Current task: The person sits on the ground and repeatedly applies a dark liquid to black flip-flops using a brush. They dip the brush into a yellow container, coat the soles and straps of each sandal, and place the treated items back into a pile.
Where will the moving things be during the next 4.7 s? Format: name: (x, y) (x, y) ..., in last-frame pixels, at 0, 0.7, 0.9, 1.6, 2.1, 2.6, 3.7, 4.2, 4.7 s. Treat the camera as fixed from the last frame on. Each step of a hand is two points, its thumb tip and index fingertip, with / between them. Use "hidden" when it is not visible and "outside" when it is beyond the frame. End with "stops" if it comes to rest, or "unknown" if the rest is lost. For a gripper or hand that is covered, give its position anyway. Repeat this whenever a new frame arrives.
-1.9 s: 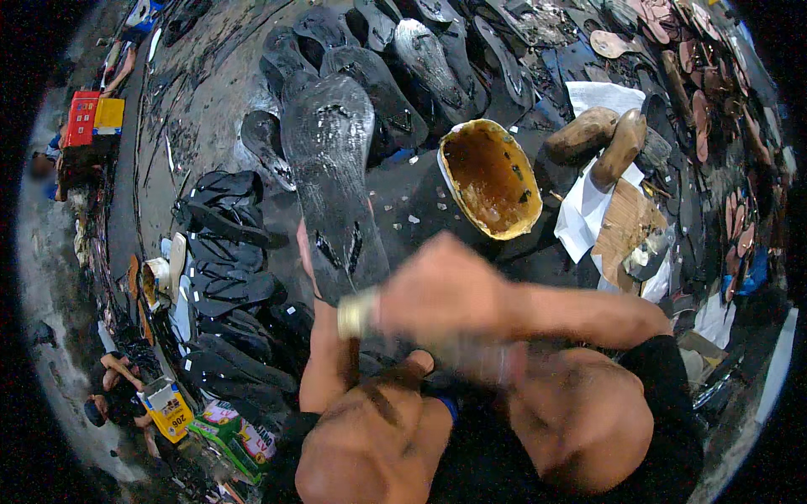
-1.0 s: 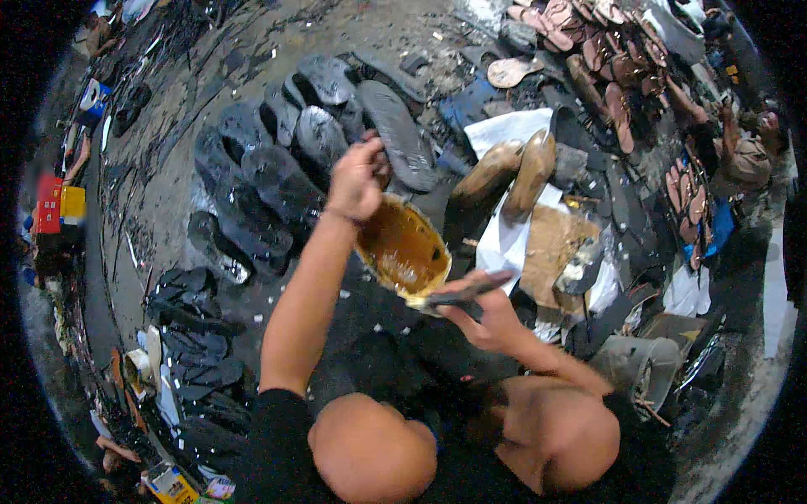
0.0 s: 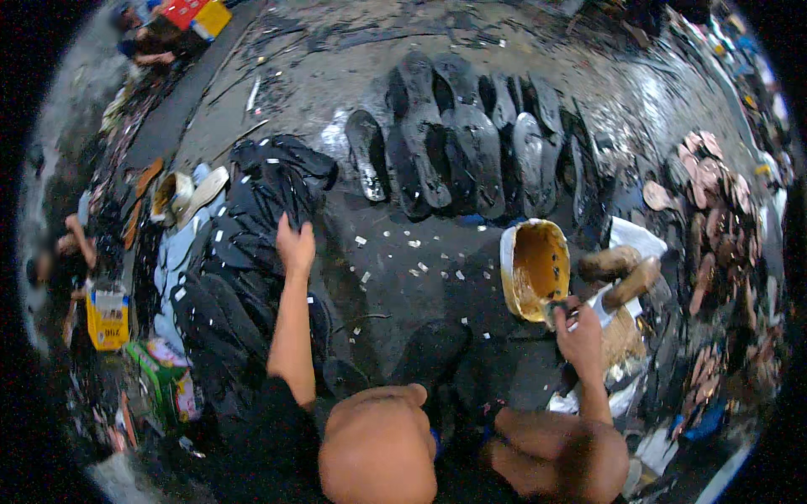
wooden-handled glue brush: (567, 311) (579, 307) (524, 253) (542, 196) (477, 339) (555, 344) (488, 340) (535, 240) (471, 358)
black flip-flop: (293, 208) (432, 298) (440, 307) (426, 281) (389, 271) (389, 299) (478, 224) (444, 223) (462, 175)
left hand: (308, 220)/(287, 210) (461, 300)/(459, 264) (430, 244)/(460, 249) (404, 246)/(427, 232) (362, 238)/(385, 231) (360, 301)/(383, 303) (442, 232)/(470, 231) (410, 223)/(445, 224) (445, 166)/(460, 170)
right hand: (559, 311)/(571, 308) (551, 314)/(549, 296) (497, 273)/(504, 249) (517, 216)/(519, 208) (473, 324)/(473, 310) (555, 362)/(558, 352) (480, 310)/(473, 299) (491, 271)/(487, 255) (479, 347)/(472, 333)

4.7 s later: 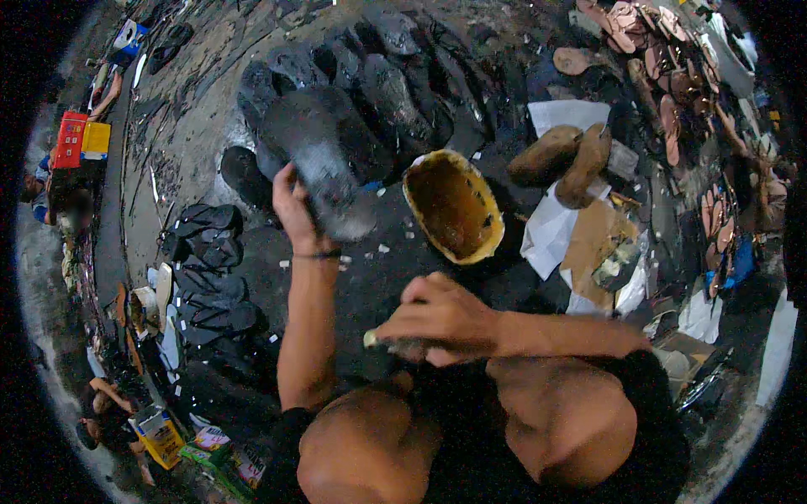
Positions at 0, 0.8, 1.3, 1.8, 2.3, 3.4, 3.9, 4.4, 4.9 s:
wooden-handled glue brush: (403, 343) (514, 189) (530, 225) (521, 228) (473, 226) (396, 127) (471, 190) (431, 219) (404, 251)
black flip-flop: hidden (208, 231) (200, 208) (362, 312) (355, 324) (334, 280) (339, 308) (322, 241) (308, 216)
black flip-flop: hidden hidden (221, 221) (287, 248) stops
left hand: (297, 165)/(319, 157) (252, 221)/(247, 218) (191, 196)/(195, 203) (390, 338)/(370, 307) (331, 282)/(361, 272) (280, 258)/(308, 230) (314, 328)/(334, 320) (302, 243)/(328, 229) (272, 237)/(301, 219)
right hand: (411, 326)/(388, 320) (499, 197)/(501, 186) (510, 241)/(523, 232) (504, 253)/(522, 247) (448, 247)/(444, 223) (368, 161)/(369, 141) (462, 204)/(470, 190) (411, 254)/(403, 228) (367, 312)/(349, 304)

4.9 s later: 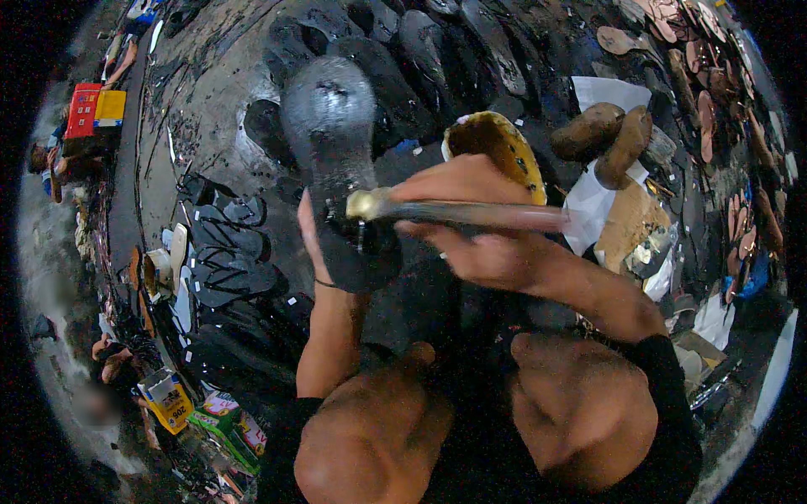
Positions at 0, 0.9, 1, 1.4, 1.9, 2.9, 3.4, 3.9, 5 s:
wooden-handled glue brush: (454, 212) (447, 248) (461, 239) (520, 171) (550, 257) (418, 260) (434, 298) (554, 254) (405, 362)
black flip-flop: (340, 170) (307, 135) (281, 118) (253, 78) stops
black flip-flop: (315, 205) (315, 205) (315, 205) (326, 212) (386, 255) (374, 228) (345, 239) (354, 261) (363, 160)
left hand: (300, 191)/(333, 173) (275, 156)/(293, 140) (257, 138)/(268, 121) (328, 216)/(328, 196) (419, 265)/(397, 235) (328, 219)/(346, 197) (299, 231)/(307, 210) (340, 270)/(365, 259) (352, 183)/(379, 176)
right hand: (408, 277)/(389, 268) (424, 277)/(409, 257) (441, 254)/(432, 235) (506, 180)/(511, 167) (542, 265)/(552, 256) (400, 266)/(387, 240) (430, 318)/(423, 305) (546, 260)/(553, 249) (404, 324)/(374, 316)

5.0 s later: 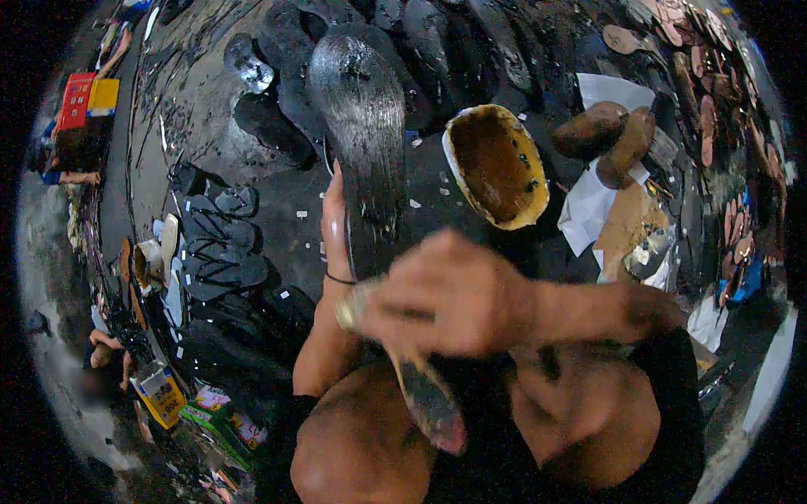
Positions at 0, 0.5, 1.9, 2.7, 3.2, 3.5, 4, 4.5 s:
wooden-handled glue brush: (406, 365) (444, 52) (558, 186) (547, 213) (409, 157) (402, 239) (437, 82) (529, 145)
black flip-flop: (363, 151) (370, 158) (301, 21) stops
black flip-flop: (192, 180) (192, 180) (184, 179) (395, 248) (385, 248) (352, 220) (343, 229) (364, 276)
left hand: (350, 175)/(379, 169) (339, 178)/(376, 159) (203, 178)/(192, 165) (417, 245)/(391, 211) (329, 213)/(369, 185) (303, 226)/(329, 193) (293, 223)/(312, 188) (337, 290)/(359, 281)
right hand: (404, 326)/(374, 318) (407, 134)/(388, 102) (544, 202)/(557, 190) (526, 239)/(521, 224) (397, 173)/(388, 149) (383, 260)/(366, 234) (400, 112)/(397, 90) (508, 154)/(513, 140)

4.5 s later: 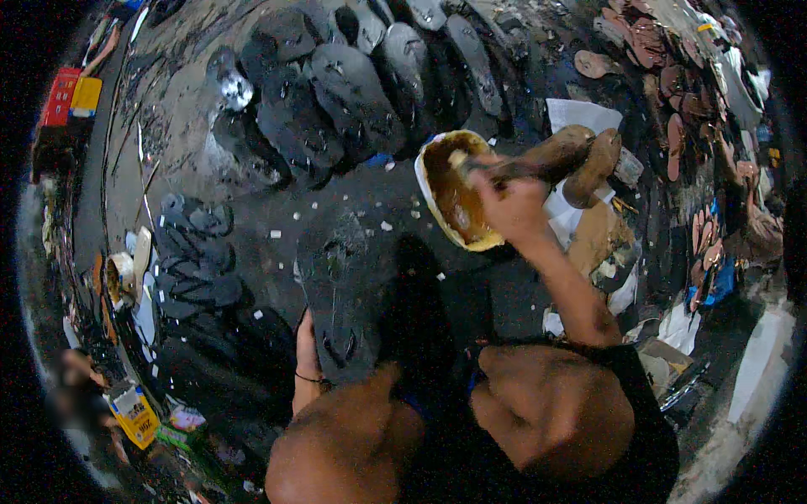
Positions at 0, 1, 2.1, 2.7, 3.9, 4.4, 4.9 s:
wooden-handled glue brush: (498, 169) (448, 246) (473, 244) (537, 180) (419, 190) (400, 206) (392, 296)
black flip-flop: (337, 296) (306, 186) (353, 44) (355, 20) stops
black flip-flop: (199, 214) (199, 214) (199, 214) (197, 219) (357, 265) (337, 252) (322, 250)
left hand: (311, 310)/(332, 301) (266, 204)/(297, 185) (324, 53)/(347, 44) (231, 199)/(198, 212) (322, 214)/(354, 199) (302, 237)/(320, 209) (277, 232)/(302, 213)
right hand: (478, 178)/(483, 164) (386, 273)/(376, 246) (452, 262)/(450, 247) (515, 189)/(519, 181) (397, 218)/(395, 187) (378, 226)/(370, 205) (392, 312)/(383, 293)

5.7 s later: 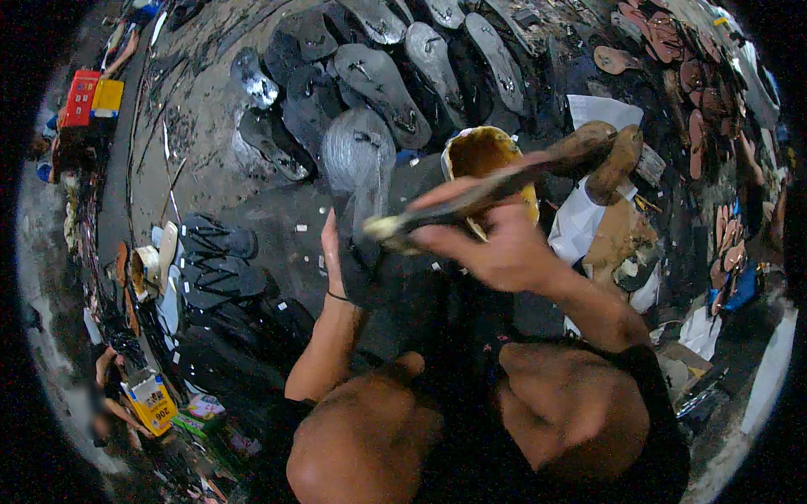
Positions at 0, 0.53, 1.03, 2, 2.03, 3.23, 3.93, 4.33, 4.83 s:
wooden-handled glue brush: (473, 199) (438, 238) (416, 285) (395, 375) (410, 382) (538, 165) (533, 253) (401, 228) (408, 246)
black flip-flop: (361, 202) (342, 163) (391, 169) (392, 185) (386, 183) (424, 10) stops
black flip-flop: (221, 236) (221, 236) (221, 236) (221, 236) (221, 236) (221, 236) (387, 275) (377, 239) (388, 233)
left hand: (331, 215)/(367, 202) (305, 175)/(334, 166) (341, 181)/(363, 164) (361, 187)/(391, 181) (359, 184)/(389, 177) (297, 199)/(290, 193) (415, 264)/(396, 228) (351, 215)/(380, 199) (339, 225)/(359, 200)
right hand: (432, 241)/(429, 216) (405, 292)/(383, 272) (413, 344)/(384, 338) (402, 322)/(385, 312) (405, 326)/(386, 318) (514, 180)/(520, 173) (523, 266)/(526, 261) (394, 229)/(376, 207) (401, 217)/(401, 191)

